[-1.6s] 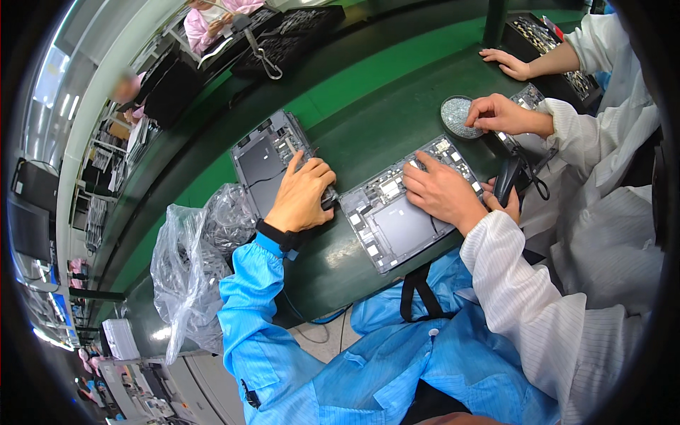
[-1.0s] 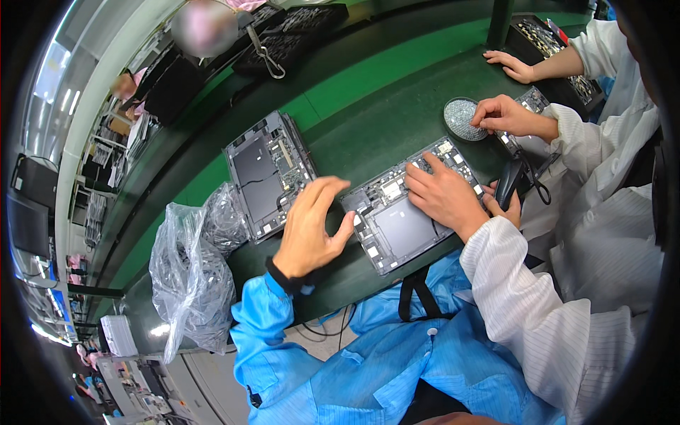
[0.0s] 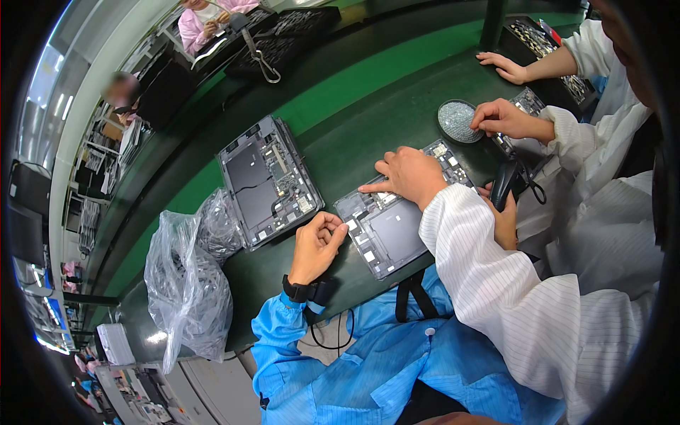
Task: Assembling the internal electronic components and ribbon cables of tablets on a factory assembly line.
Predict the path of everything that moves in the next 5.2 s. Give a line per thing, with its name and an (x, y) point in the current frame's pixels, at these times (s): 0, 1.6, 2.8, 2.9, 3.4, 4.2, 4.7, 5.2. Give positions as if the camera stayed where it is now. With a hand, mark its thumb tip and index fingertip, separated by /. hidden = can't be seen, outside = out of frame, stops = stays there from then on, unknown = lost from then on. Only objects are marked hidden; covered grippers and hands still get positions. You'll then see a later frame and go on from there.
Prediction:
black electric screwdriver: (504, 183) (526, 200) (505, 76) (502, 80) (490, 78) (464, 78) (464, 80) (478, 83)
left hand: (345, 230)/(341, 231) (343, 215)/(343, 209) (419, 168)/(415, 169) stops
right hand: (403, 187)/(376, 183) (519, 168)/(509, 157) (485, 69)/(478, 76) (484, 73)/(477, 85) (470, 74)/(462, 84) (444, 78)/(443, 89) (441, 82)/(441, 94) (473, 83)/(458, 76)

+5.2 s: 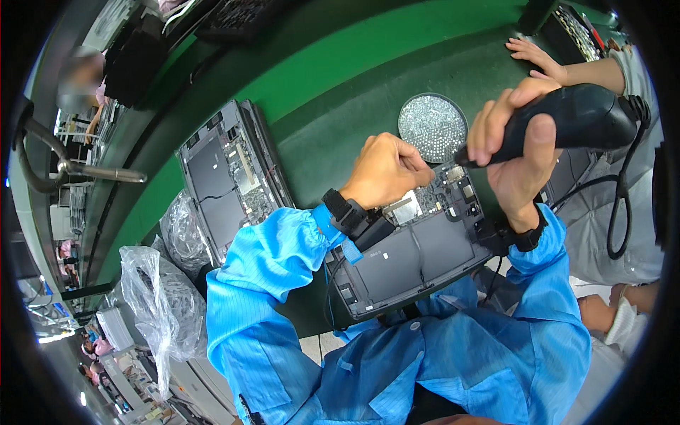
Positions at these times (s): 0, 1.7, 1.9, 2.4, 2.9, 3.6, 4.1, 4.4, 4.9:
black electric screwdriver: (547, 122) (506, 130) (507, 130) (502, 125) (527, 110) (515, 92) (507, 91) (512, 87) (514, 80)
right hand: (542, 123)/(516, 95) (464, 138)/(459, 123) (459, 140)/(454, 125) (456, 130)/(453, 124) (497, 108)/(475, 83) (482, 82)/(472, 81) (470, 84)/(464, 95) (475, 80)/(469, 92) (482, 72)/(474, 80)

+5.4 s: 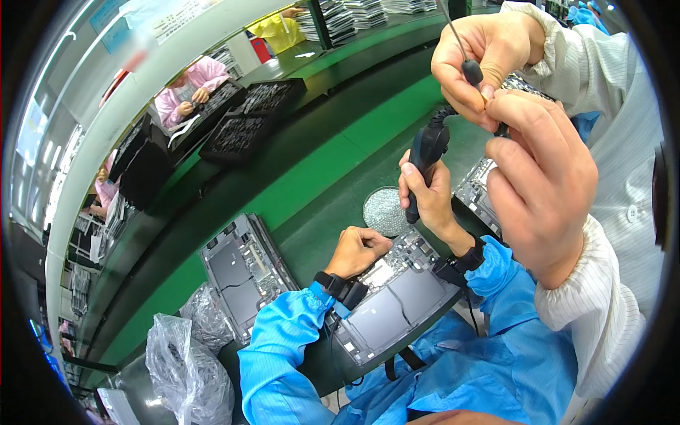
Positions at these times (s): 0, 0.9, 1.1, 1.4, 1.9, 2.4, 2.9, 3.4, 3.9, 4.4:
black electric screwdriver: (426, 159) (413, 161) (396, 163) (404, 160) (396, 171) (395, 174) (407, 170) (418, 175) (428, 171) (446, 166)
right hand: (394, 173)/(393, 169) (397, 163)/(388, 156) (398, 161)/(392, 153) (391, 162)/(389, 165) (382, 177)/(384, 185) (380, 179)/(383, 188) (397, 170)/(392, 171) (407, 176)/(405, 187) (405, 179)/(402, 187) (410, 185)/(414, 187)

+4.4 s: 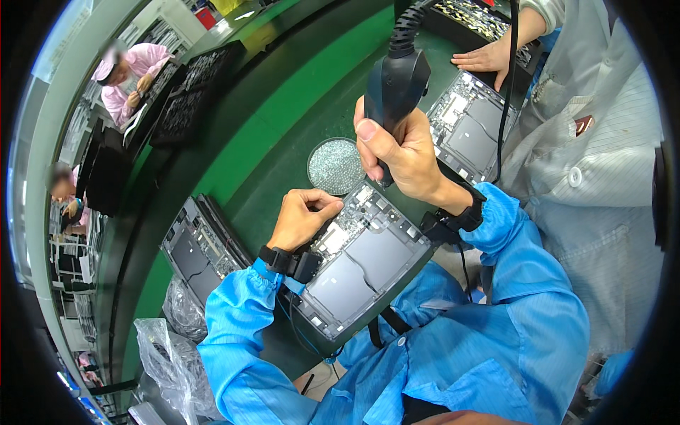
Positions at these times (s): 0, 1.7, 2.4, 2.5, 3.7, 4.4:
black electric screwdriver: (393, 101) (371, 92) (328, 70) (328, 68) (320, 113) (320, 113)
left hand: (340, 209)/(339, 208) (291, 204)/(293, 197) (238, 373)/(235, 367) (215, 380)/(210, 373) (190, 294)/(187, 290) (185, 296)/(183, 290)
right hand: (354, 131)/(363, 132) (350, 108)/(346, 81) (327, 96)/(319, 74) (330, 94)/(323, 70) (337, 247)/(340, 248) (336, 249)/(338, 249)

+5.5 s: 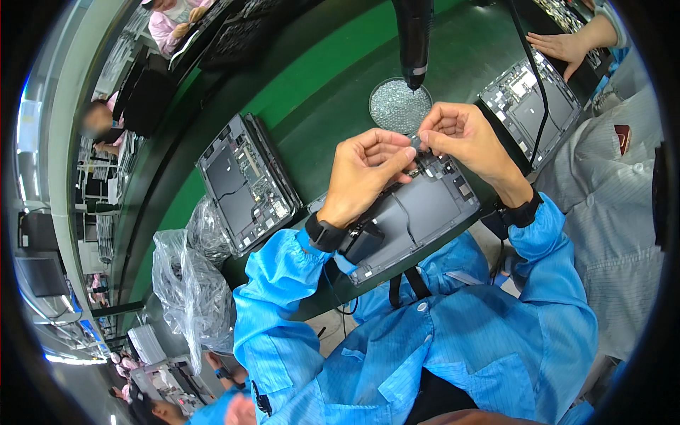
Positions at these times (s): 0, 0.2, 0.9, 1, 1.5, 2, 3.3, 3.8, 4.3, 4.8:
left hand: (412, 153)/(411, 148) (421, 145)/(416, 135) (422, 148)/(416, 127) (417, 148)/(409, 127) (419, 145)/(412, 131) (409, 139)/(404, 132) (405, 143)/(404, 138) (401, 147)/(401, 142) (407, 152)/(405, 141) (407, 152)/(405, 142)
right hand: (422, 143)/(421, 140) (427, 137)/(426, 134) (433, 146)/(427, 134) (428, 145)/(423, 134) (429, 138)/(427, 126) (426, 136)/(423, 125) (423, 142)/(419, 135) (420, 150)/(417, 139) (424, 145)/(420, 137) (427, 150)/(423, 142)

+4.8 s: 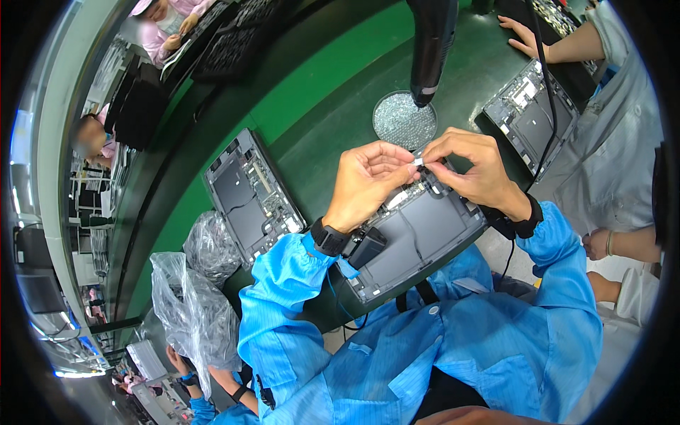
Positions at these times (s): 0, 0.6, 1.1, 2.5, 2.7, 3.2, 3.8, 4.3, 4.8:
small metal bracket: (419, 161) (440, 151) (429, 164) (430, 177) (431, 176) (435, 171) (421, 159) (434, 162) (432, 168)
left hand: (414, 169)/(411, 159) (386, 170)/(384, 155) (394, 197)/(398, 175) (420, 191)/(422, 177) (430, 188)/(426, 177) (431, 183)/(428, 166) (422, 168)/(417, 156) (395, 184)/(394, 162) (402, 198)/(405, 174)
right hand: (434, 167)/(431, 160) (449, 159)/(448, 149) (441, 172)/(438, 162) (448, 179)/(446, 169) (444, 181)/(443, 172) (447, 179)/(449, 172) (434, 168)/(433, 158) (445, 168)/(444, 159) (445, 174)/(445, 165)

